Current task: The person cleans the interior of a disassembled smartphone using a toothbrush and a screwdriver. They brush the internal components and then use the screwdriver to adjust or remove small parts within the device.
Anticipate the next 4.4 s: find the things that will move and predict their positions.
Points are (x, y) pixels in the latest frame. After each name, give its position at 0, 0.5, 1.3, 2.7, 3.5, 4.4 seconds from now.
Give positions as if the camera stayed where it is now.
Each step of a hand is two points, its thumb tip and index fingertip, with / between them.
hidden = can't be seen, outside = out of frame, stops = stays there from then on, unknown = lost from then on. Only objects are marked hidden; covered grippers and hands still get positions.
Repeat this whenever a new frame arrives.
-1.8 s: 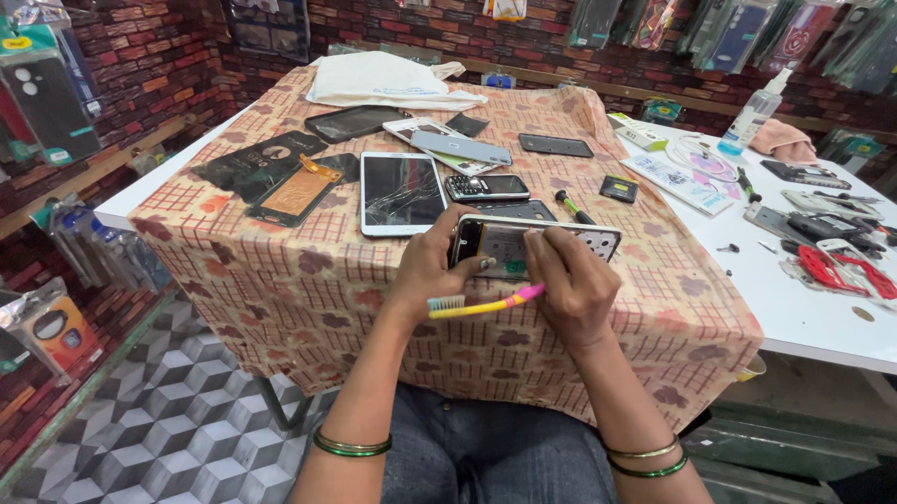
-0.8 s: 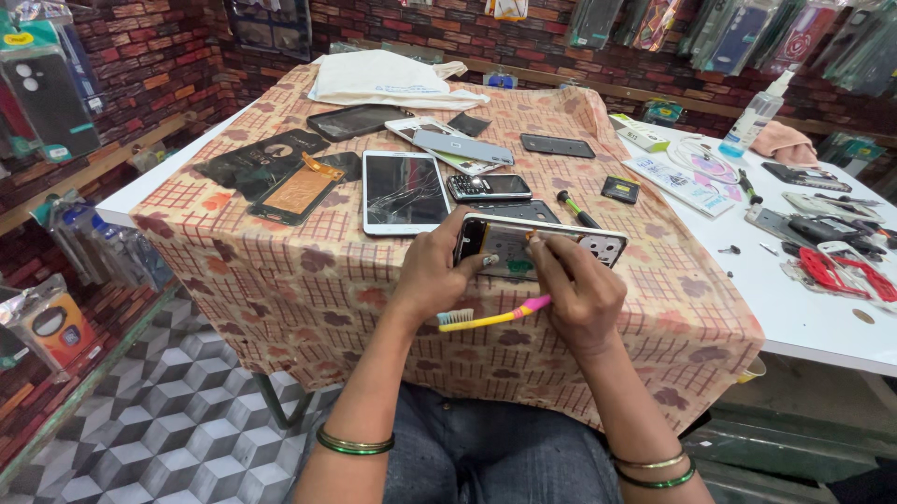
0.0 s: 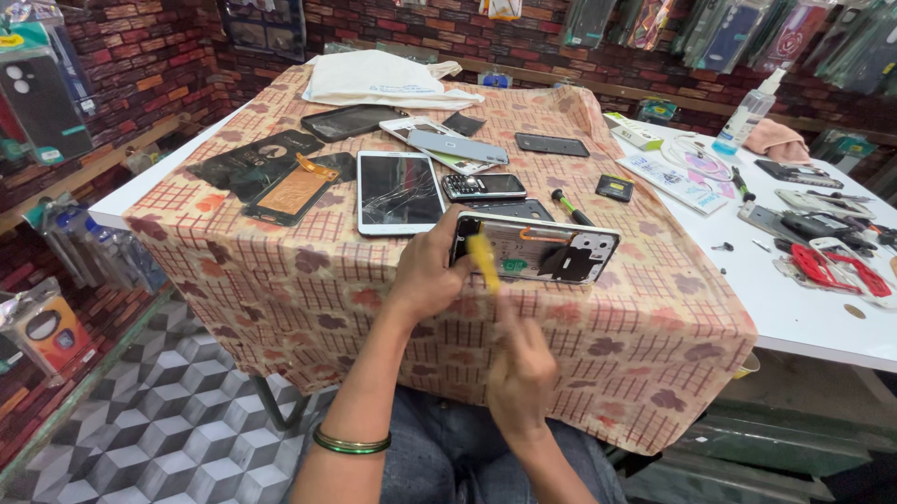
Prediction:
yellow and pink toothbrush: (499, 297) (503, 294) (551, 297) (525, 308) (577, 333) (660, 242)
left hand: (481, 257)/(473, 217) (481, 256)/(472, 214) (481, 255)/(469, 213) (482, 257)/(468, 214) (484, 254)/(472, 212) (479, 237)/(458, 202)
right hand: (512, 332)/(509, 288) (529, 328)/(527, 285) (543, 317)/(555, 282) (538, 325)/(536, 297) (584, 359)/(590, 325) (666, 246)/(667, 236)

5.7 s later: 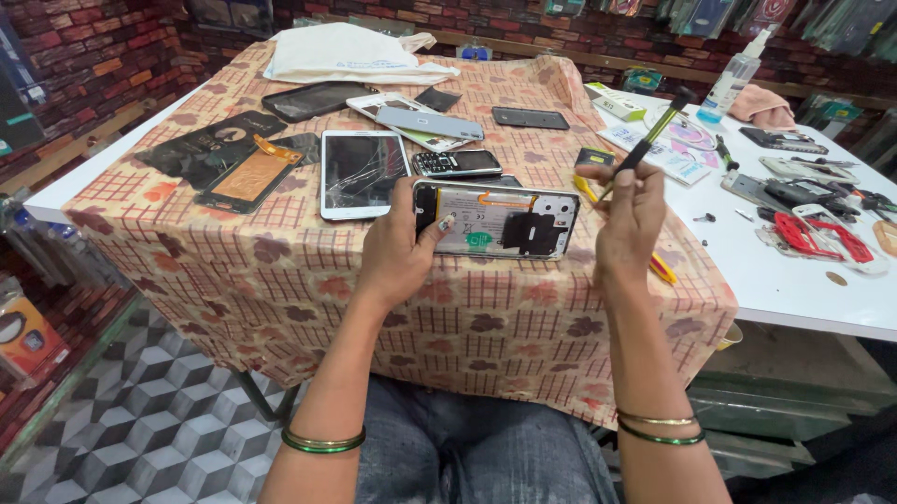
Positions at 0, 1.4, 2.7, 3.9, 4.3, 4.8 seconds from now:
disassembled smartphone with exposed interior: (493, 220) (476, 219) (472, 217) stops
black and green screwdriver: (641, 150) (571, 171) hidden (663, 180) (602, 173) (606, 179)
left hand: (448, 217)/(426, 181) (503, 231)/(502, 184) (517, 214)/(494, 185) stops
right hand: (627, 162)/(616, 165) (569, 203)/(562, 190) (643, 427)/(639, 420) (607, 150)/(607, 171) (567, 150)/(532, 159) (552, 161)/(544, 161)

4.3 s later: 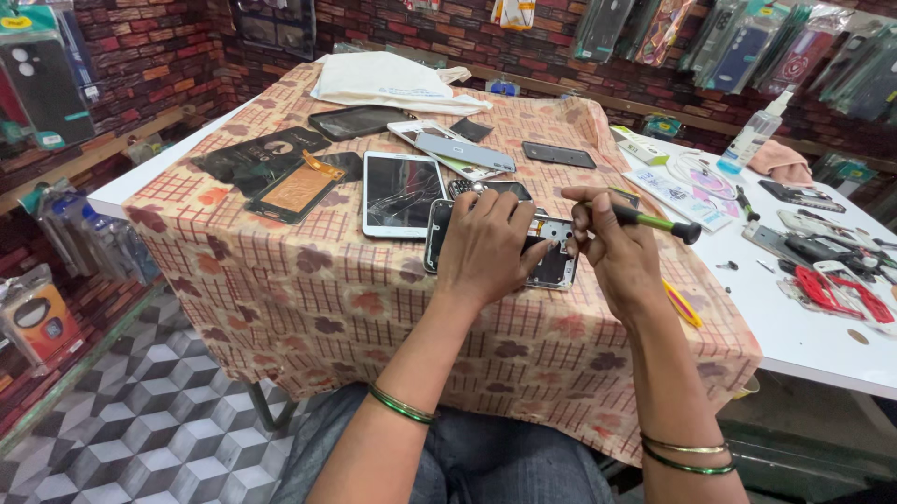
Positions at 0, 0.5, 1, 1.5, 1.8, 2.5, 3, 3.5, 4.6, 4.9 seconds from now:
black and green screwdriver: (639, 218) (639, 223) (620, 190) (607, 191) (606, 192) (582, 174) (578, 180) (574, 189) (578, 207) (590, 209)
right hand: (604, 194)/(568, 198) (587, 202)/(579, 201) (579, 204)/(616, 176) (581, 201)/(586, 184) (578, 203)/(585, 186) (566, 200)/(583, 171) (564, 179)/(576, 179) (565, 173)/(575, 185) (582, 209)/(578, 205) (580, 187)/(613, 205)

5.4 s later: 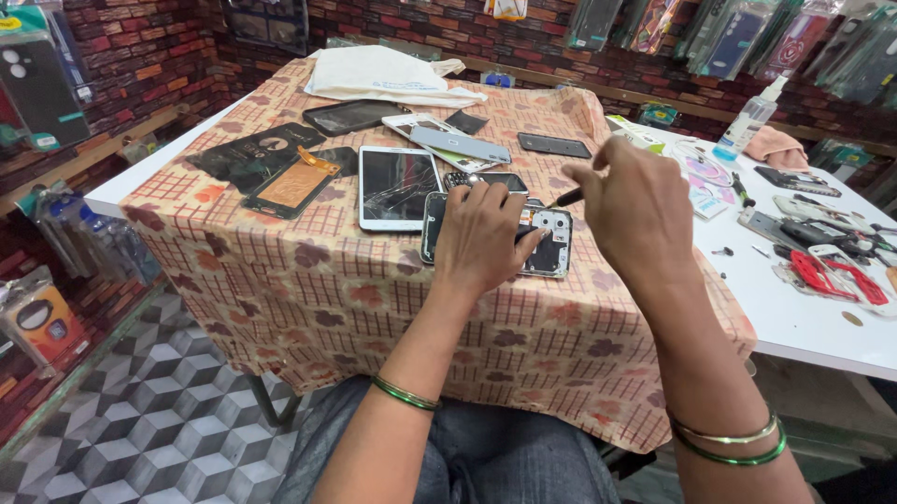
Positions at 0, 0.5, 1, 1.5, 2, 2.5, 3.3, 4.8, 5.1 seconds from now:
disassembled smartphone with exposed interior: (498, 235) (497, 235) (496, 235) (495, 235) (494, 238) (493, 239) (494, 239) (491, 255) (491, 256)
black and green screwdriver: (579, 193) (580, 195) (587, 200) (577, 185) (567, 171) (562, 171) (588, 182) (631, 192) (599, 190)
left hand: (543, 234)/(517, 210) (543, 235)/(517, 210) (542, 234)/(516, 209) (539, 232)/(519, 206) (538, 238)/(513, 214) (537, 238)/(513, 213) (537, 238)/(510, 215) (534, 258)/(518, 233) (533, 258)/(521, 233)
right hand: (568, 171)/(601, 178) (567, 172)/(607, 177) (581, 180)/(614, 184) (562, 188)/(589, 179) (569, 161)/(587, 148) (549, 155)/(554, 157) (556, 203)/(586, 173) (621, 187)/(619, 187) (588, 191)/(580, 190)

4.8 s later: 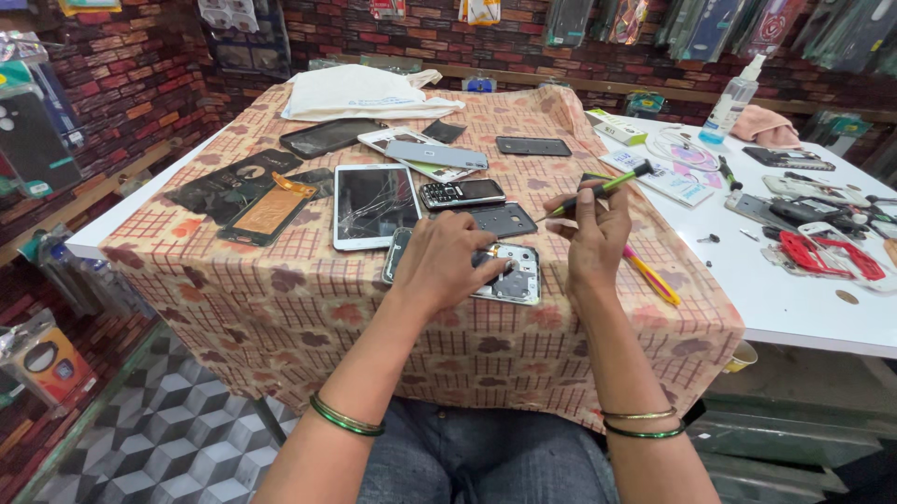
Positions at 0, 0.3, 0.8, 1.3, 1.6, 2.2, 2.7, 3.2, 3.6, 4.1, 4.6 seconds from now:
black and green screwdriver: (596, 192) (563, 193) (564, 192) (562, 195) (550, 198) (557, 194) (539, 201) (537, 200) (533, 201) (531, 199) (525, 195)
left hand: (506, 265)/(490, 242) (504, 265)/(492, 242) (502, 267)/(481, 248) (503, 265)/(473, 246) (490, 246)/(479, 250) (483, 251)/(480, 250) (488, 250)/(483, 253) (484, 248)/(478, 248) (478, 245)/(477, 247) (515, 184)/(518, 155) (524, 174)/(541, 140)
right hand: (586, 188)/(584, 188) (552, 195)/(545, 194) (550, 196)/(545, 196) (549, 196)/(548, 192) (540, 198)/(541, 192) (549, 193)/(551, 192) (532, 204)/(532, 197) (529, 202)/(530, 195) (526, 203)/(527, 197) (522, 205)/(522, 195) (517, 203)/(517, 199)

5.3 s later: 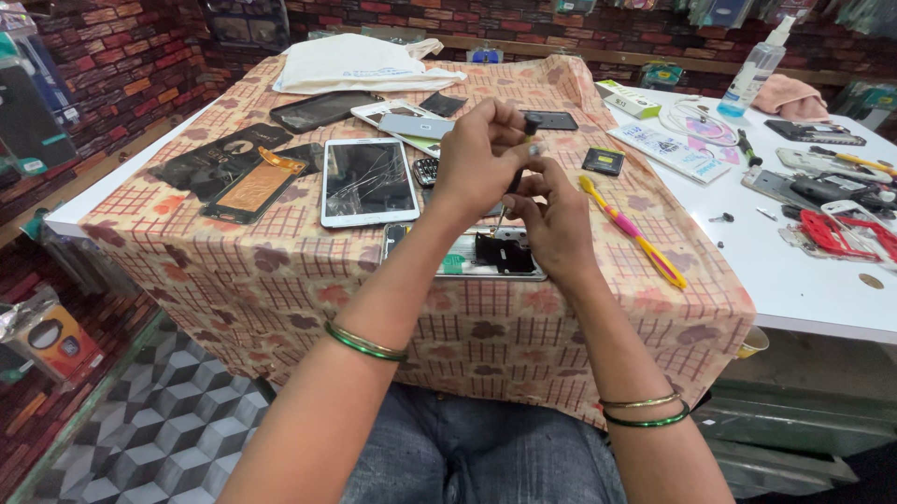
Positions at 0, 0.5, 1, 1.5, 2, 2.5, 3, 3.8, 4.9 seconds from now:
black and green screwdriver: (517, 171) (512, 172) (520, 168) (557, 156) (560, 154) (559, 155) (560, 152) (562, 153) (554, 156)
left hand: (529, 146)/(518, 127) (527, 158)/(519, 136) (507, 152)/(503, 141) (480, 216)/(484, 224) (487, 217)/(487, 226) (477, 219)/(487, 211) (481, 221)/(483, 210) (471, 200)/(464, 192) (467, 196)/(461, 186)
right hand: (512, 198)/(517, 164) (501, 204)/(512, 184) (511, 201)/(515, 170) (529, 182)/(547, 160) (532, 180)/(550, 160) (531, 180)/(549, 159) (531, 179)/(548, 159) (532, 179)/(549, 159) (526, 184)/(541, 163)

